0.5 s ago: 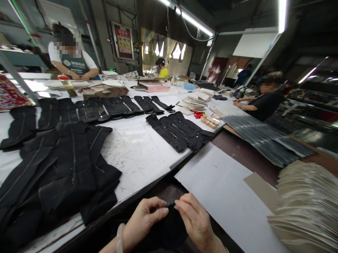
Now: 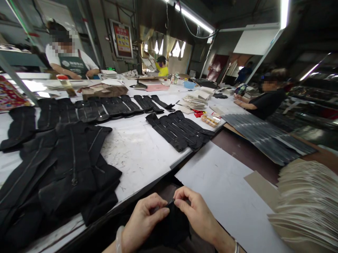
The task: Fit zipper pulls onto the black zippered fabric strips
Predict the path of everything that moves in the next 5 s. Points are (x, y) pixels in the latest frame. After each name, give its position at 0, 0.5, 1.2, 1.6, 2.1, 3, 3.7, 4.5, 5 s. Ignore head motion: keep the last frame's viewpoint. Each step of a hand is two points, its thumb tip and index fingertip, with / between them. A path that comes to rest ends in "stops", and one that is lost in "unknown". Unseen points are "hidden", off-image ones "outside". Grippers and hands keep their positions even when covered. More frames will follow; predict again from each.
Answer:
black zippered fabric strip: (173, 221) (173, 223) (151, 207) (146, 209) (143, 205) (132, 185) (163, 218) (158, 222) (149, 220)
left hand: (169, 209)/(168, 213) (172, 212)/(170, 210) (150, 196)/(148, 197) (144, 198)/(138, 208) (135, 194)/(131, 203) (104, 169)/(102, 158) (152, 198)/(152, 202) (151, 205)/(151, 207) (147, 203)/(152, 202)
right hand: (177, 200)/(177, 204) (171, 202)/(171, 204) (161, 196)/(160, 203) (155, 195)/(156, 202) (156, 193)/(156, 198) (143, 193)/(141, 201) (175, 219)/(173, 230) (161, 209)/(157, 222) (156, 204)/(155, 219)

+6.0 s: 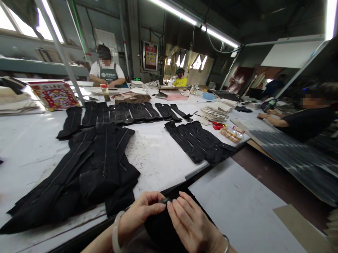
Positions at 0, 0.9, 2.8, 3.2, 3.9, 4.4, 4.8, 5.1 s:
black zippered fabric strip: (161, 223) (164, 226) (108, 196) (103, 150) (99, 158) stops
black zippered fabric strip: (184, 143) (184, 143) (184, 143) (184, 143) (183, 143) (168, 157) (167, 158) (178, 174)
left hand: (167, 206)/(166, 209) (164, 208)/(166, 216) unknown
right hand: (179, 219)/(167, 207) (170, 204)/(169, 208) (134, 216)/(140, 219) (153, 152)/(158, 148) (186, 148)/(188, 146) (177, 157)/(177, 158) (169, 158)/(173, 161) (174, 159)/(173, 163)

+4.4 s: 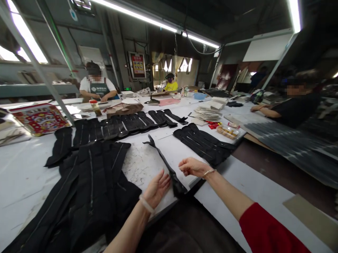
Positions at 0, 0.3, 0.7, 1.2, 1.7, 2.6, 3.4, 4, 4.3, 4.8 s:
black zippered fabric strip: (168, 167) (167, 170) (181, 186) (178, 220) (195, 249) outside outside (201, 248) (203, 246) (198, 238)
left hand: (165, 170)/(168, 172) (175, 181)/(172, 168) (175, 185)/(170, 176) (179, 209)/(179, 208) (180, 251)/(186, 242) (195, 237)/(197, 247) (195, 233)/(192, 237) (202, 232)/(194, 236) (203, 228)/(196, 233) (196, 221)/(189, 224)
right hand: (178, 165)/(178, 166) (169, 168)/(174, 171) (174, 170)/(174, 174) outside/(161, 231) (196, 229)/(199, 223) (195, 231)/(199, 236) (204, 227)/(201, 230) (201, 222)/(202, 226) (199, 224)/(199, 223) (193, 217)/(194, 215)

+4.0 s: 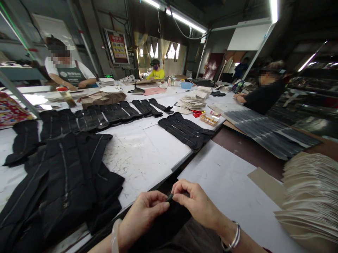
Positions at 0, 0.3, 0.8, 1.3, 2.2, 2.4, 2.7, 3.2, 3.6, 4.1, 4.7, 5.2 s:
black zippered fabric strip: (172, 215) (173, 214) (168, 208) (151, 208) (142, 209) (142, 211) (131, 221) (141, 176) (159, 206) (166, 219) (152, 215) (150, 218)
left hand: (173, 203)/(169, 208) (174, 200)/(170, 205) (168, 195)/(163, 199) (150, 198)/(146, 202) (137, 199)/(132, 210) (137, 201)/(138, 207) (136, 199)/(136, 204) (108, 166)/(112, 150) (148, 202)/(149, 192) (155, 205)/(155, 207) (144, 212)/(148, 190) (147, 212)/(143, 212)
right hand: (175, 196)/(175, 199) (173, 198)/(173, 197) (167, 193)/(169, 191) (157, 196)/(160, 203) (153, 196)/(155, 203) (151, 196)/(154, 204) (147, 212)/(156, 190) (157, 186)/(160, 195) (176, 210)/(178, 222) (181, 224)/(184, 237) (162, 210)/(164, 225) (158, 209)/(155, 210)

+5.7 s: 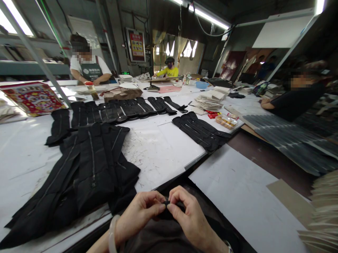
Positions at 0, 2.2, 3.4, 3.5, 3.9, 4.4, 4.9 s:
black zippered fabric strip: (168, 212) (169, 228) (177, 218) (177, 218) (182, 215) (182, 219) (186, 223)
left hand: (169, 207)/(166, 208) (162, 237)/(167, 218) (171, 216)/(170, 219) (176, 212)/(177, 212) (180, 205)/(177, 210) (182, 211)/(181, 213) (186, 214)/(183, 220)
right hand: (171, 204)/(175, 209) (160, 222)/(164, 227) (186, 202)/(187, 208) (184, 203)/(185, 209) (193, 206)/(189, 202) (194, 210)/(186, 211) (190, 209)/(188, 210)

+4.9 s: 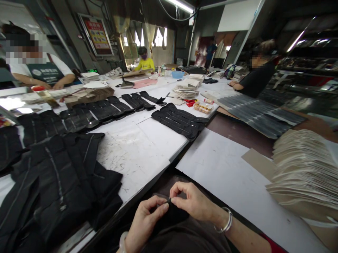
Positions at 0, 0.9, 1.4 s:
black zippered fabric strip: (171, 214) (166, 197) (162, 205)
right hand: (174, 200)/(172, 201) (165, 196)/(168, 193) (169, 192)/(170, 197)

